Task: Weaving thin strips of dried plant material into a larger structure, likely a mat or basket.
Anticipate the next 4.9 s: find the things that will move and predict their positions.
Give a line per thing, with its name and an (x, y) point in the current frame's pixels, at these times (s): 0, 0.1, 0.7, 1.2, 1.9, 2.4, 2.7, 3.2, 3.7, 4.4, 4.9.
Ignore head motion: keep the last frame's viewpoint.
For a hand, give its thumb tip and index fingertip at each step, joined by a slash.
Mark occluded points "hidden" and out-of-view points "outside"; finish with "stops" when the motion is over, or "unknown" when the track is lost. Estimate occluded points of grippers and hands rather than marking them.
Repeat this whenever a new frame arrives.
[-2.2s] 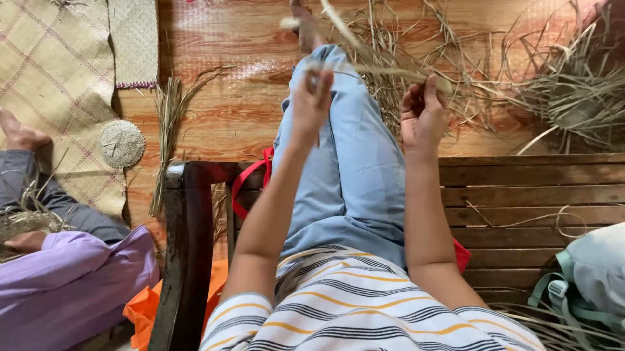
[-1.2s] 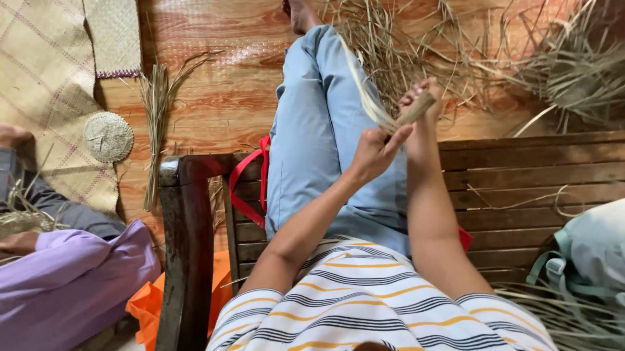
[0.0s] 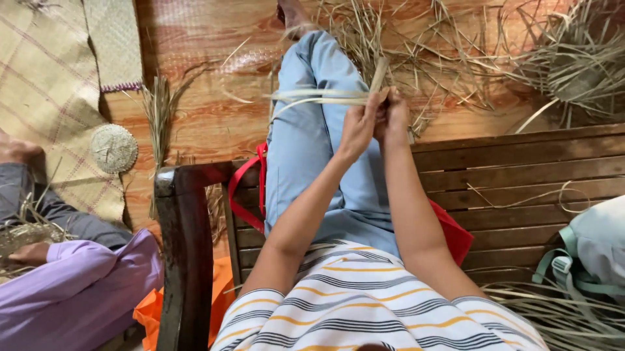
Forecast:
flat bamboo scraper stick: (375, 90) (373, 87) (335, 97) (349, 98) (387, 135) (284, 170) (320, 152) (365, 132) (376, 115) (243, 141) (360, 104)
small bunch of dried leaf strips: (327, 96) (325, 95) (345, 95) (316, 106) (351, 120) (340, 159) (325, 109) (325, 109) (325, 116) (335, 137) (309, 116)
left hand: (373, 98)/(383, 102) (378, 93)/(378, 122) (333, 86)/(332, 119) (350, 103)/(350, 125) (381, 144)/(377, 168) (294, 179)/(279, 193) (342, 145)/(334, 154) (370, 142)/(351, 157) (378, 124)/(374, 145) (272, 160)/(273, 179) (363, 106)/(361, 133)
right hand: (392, 83)/(383, 90) (389, 81)/(381, 93) (421, 89)/(414, 95) (379, 88)/(370, 91) (401, 97)/(406, 90) (444, 108)/(442, 105) (437, 86)/(422, 88) (427, 91)/(410, 94) (395, 94)/(379, 106) (448, 112)/(439, 112) (399, 89)/(387, 94)

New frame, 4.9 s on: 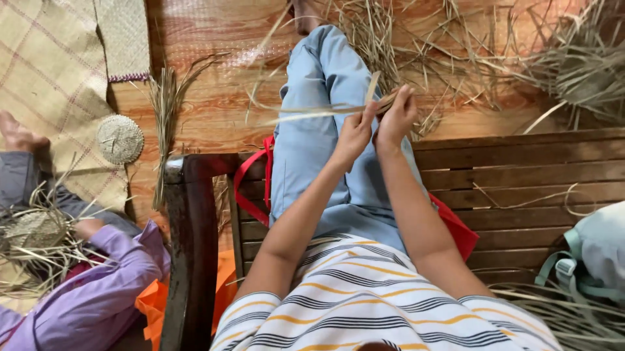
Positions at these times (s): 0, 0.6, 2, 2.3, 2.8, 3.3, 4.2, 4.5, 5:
flat bamboo scraper stick: (369, 99) (403, 118) (386, 88) (391, 91) (370, 136) (392, 96) (382, 108) (317, 107) (374, 98)
small bunch of dried leaf strips: (317, 111) (350, 118) (340, 98) (363, 96) (332, 92) (332, 121) (366, 109) (344, 109) (338, 114)
left hand: (372, 101)/(369, 130) (402, 129)/(388, 159) (391, 96)/(397, 92) (388, 99)/(383, 135) (381, 139)/(374, 155) (402, 106)/(398, 113) (380, 112)/(375, 148) (315, 93)/(315, 125) (378, 99)/(380, 124)
right hand: (408, 87)/(396, 91) (434, 80)/(422, 93) (420, 87)/(407, 94) (444, 94)/(438, 100) (432, 85)/(421, 94) (412, 87)/(405, 96) (433, 111)/(428, 112) (434, 119)/(429, 118) (420, 102)/(405, 106)

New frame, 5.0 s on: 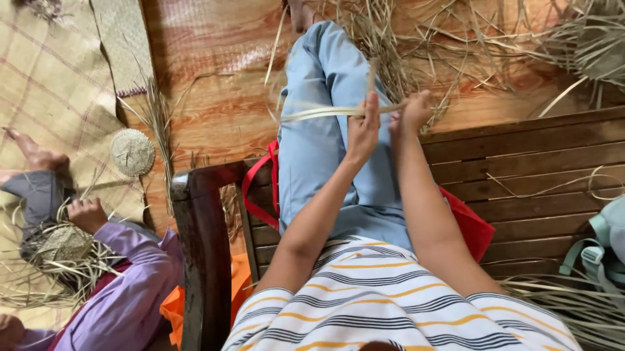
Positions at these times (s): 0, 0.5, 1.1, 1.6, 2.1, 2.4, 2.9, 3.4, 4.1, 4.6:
flat bamboo scraper stick: (370, 94) (313, 109) (343, 83) (362, 66) (377, 77) (388, 82) (348, 100) (291, 105) (282, 124) (361, 92)
small bunch of dried leaf strips: (337, 111) (387, 122) (357, 99) (329, 77) (362, 99) (352, 102) (358, 103) (364, 116) (362, 107) (369, 123)
left hand: (374, 95)/(378, 119) (311, 116)/(326, 146) (309, 57)/(309, 63) (350, 76)/(359, 115) (385, 89)/(389, 97) (389, 90)/(396, 113) (341, 92)/(342, 127) (280, 95)/(296, 121) (273, 115)/(295, 133) (364, 98)/(367, 112)
right hand: (422, 91)/(407, 96) (510, 91)/(510, 94) (349, 96)/(353, 76) (354, 123)/(355, 86) (397, 85)/(385, 90) (399, 83)/(391, 103) (406, 76)/(401, 93) (435, 94)/(428, 107) (413, 76)/(399, 80) (389, 87)/(373, 90)

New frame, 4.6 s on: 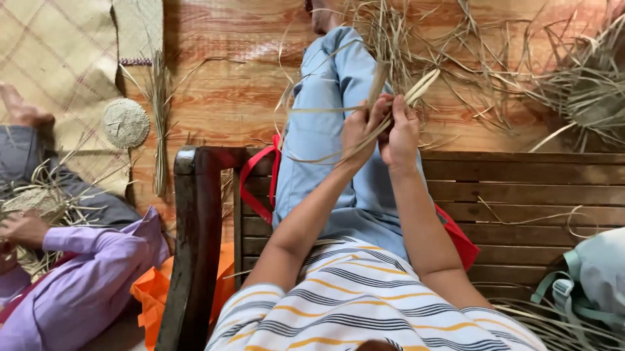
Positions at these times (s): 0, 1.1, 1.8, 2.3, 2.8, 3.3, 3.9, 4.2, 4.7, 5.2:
flat bamboo scraper stick: (374, 96) (299, 98) (386, 107) (377, 95) (388, 101) (277, 69) (378, 124) (384, 109) (391, 98) (317, 66)
small bunch of dried leaf strips: (376, 127) (435, 127) (364, 113) (357, 101) (377, 111) (392, 100) (359, 81) (368, 88) (375, 101) (400, 97)
left hand: (377, 102)/(375, 116) (295, 99)/(305, 98) (390, 110)/(396, 114) (378, 102)/(382, 129) (388, 112)/(380, 140) (271, 57)/(271, 92) (392, 134)/(367, 146) (395, 124)/(375, 139) (393, 106)/(389, 121) (313, 60)/(310, 91)
right hand: (401, 95)/(385, 96) (470, 112)/(472, 109) (418, 93)/(404, 95) (420, 89)/(404, 98) (416, 94)/(405, 105) (479, 114)/(472, 128) (433, 89)/(419, 93) (428, 94)/(411, 101) (400, 102)/(389, 114) (487, 111)/(484, 120)

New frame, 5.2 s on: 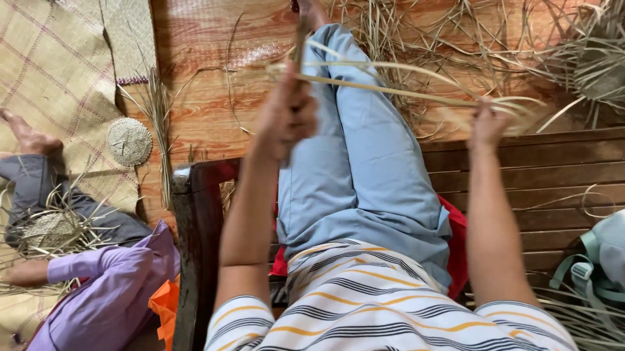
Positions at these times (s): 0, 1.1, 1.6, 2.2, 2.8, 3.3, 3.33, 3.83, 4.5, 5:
flat bamboo scraper stick: (297, 70) (385, 106) (336, 97) (390, 99) (397, 93) (423, 115) (423, 114) (417, 130) (366, 116) (368, 116)
small bunch of dried leaf strips: (391, 90) (371, 98) (392, 89) (354, 88) (370, 89) (384, 105) (384, 104) (363, 125) (336, 103) (349, 90)
left hand: (292, 64)/(292, 96) (388, 93)/(388, 130) (336, 70)/(340, 100) (391, 113)/(367, 130) (400, 111)/(373, 127) (423, 126)/(400, 152) (423, 127)/(401, 154) (412, 137)/(393, 175) (372, 104)/(372, 135) (371, 100)/(370, 134)
right hand: (486, 94)/(483, 103) (406, 93)/(403, 111) (463, 92)/(461, 99) (389, 117)/(384, 119) (397, 120)/(384, 132) (421, 115)/(415, 116) (420, 117)/(415, 122) (467, 79)/(461, 105) (387, 84)/(390, 114) (411, 87)/(406, 117)

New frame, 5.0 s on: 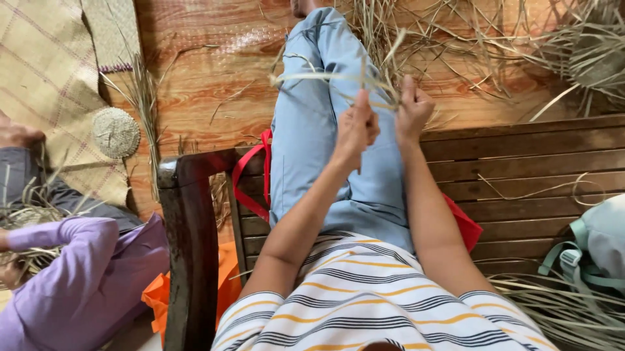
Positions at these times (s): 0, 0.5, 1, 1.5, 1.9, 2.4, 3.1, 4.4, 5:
flat bamboo scraper stick: (361, 107) (319, 114) (368, 95) (356, 96) (283, 105) (283, 99) hidden (398, 98) (374, 84)
small bunch of dried leaf strips: (342, 80) (324, 18) (322, 82) (336, 83) (333, 79) (357, 70) (383, 42) (349, 92) (342, 73)
left hand: (364, 91)/(364, 126) (316, 124)/(308, 117) (373, 90)/(377, 109) (360, 88)/(361, 132) (292, 86)/(301, 108) (277, 86)/(298, 98) (290, 122)/(293, 123) (393, 101)/(388, 139) (377, 97)/(362, 124)
right hand: (405, 76)/(401, 107) (432, 68)/(424, 83) (385, 71)/(381, 90) (402, 71)/(402, 92) (434, 60)/(432, 83) (471, 41)/(451, 76) (496, 11)/(485, 52) (420, 86)/(405, 122) (384, 85)/(381, 115)

